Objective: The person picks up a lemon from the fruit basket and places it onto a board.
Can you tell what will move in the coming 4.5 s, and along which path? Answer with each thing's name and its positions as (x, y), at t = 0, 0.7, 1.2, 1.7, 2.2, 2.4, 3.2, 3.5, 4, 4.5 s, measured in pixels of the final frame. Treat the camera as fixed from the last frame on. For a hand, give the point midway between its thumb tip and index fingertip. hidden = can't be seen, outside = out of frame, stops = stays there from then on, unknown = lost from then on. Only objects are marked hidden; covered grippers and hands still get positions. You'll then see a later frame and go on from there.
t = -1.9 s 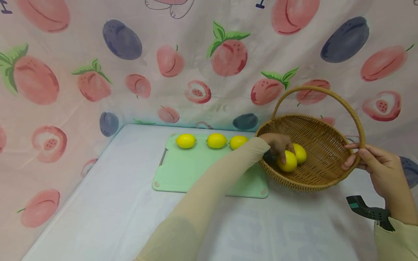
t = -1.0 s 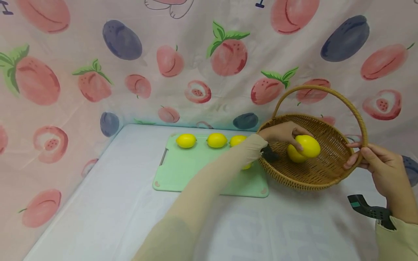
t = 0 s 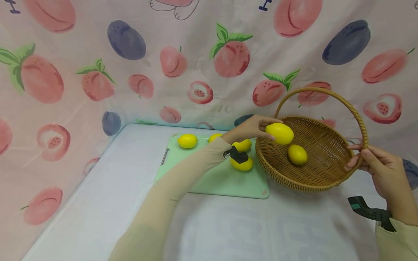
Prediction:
yellow lemon: (280, 133) (244, 134) (227, 141) (220, 150) (217, 156) stops
left hand: (280, 131) (246, 132) (228, 140) (221, 148) (218, 154) stops

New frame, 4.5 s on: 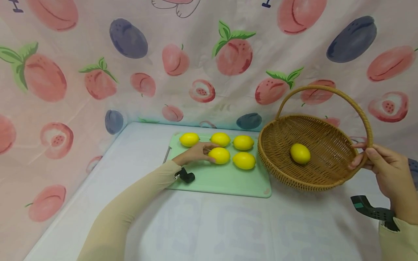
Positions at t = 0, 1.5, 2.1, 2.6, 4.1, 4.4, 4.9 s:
left hand: (220, 153) (219, 152) (220, 153) (220, 153) (268, 123) (288, 127) (306, 135)

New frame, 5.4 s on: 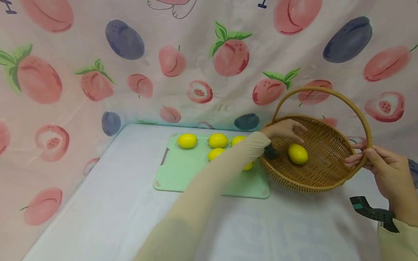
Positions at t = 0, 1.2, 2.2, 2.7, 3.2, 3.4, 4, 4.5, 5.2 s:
yellow lemon: (298, 154) (298, 158) (292, 167) (291, 168) (294, 171) (293, 172) (293, 170) (306, 155) (308, 136)
left hand: (306, 137) (298, 153) (296, 163) (295, 166) (298, 168) (295, 171) (295, 169) (306, 154) (309, 135)

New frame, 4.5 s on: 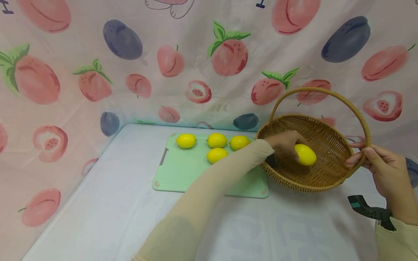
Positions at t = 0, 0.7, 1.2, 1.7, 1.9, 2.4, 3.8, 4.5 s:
yellow lemon: (304, 154) (306, 135) (289, 129) (258, 129) (246, 130) (219, 134) (187, 151) (186, 156)
left hand: (305, 154) (307, 135) (290, 127) (258, 127) (247, 129) (220, 133) (188, 149) (188, 155)

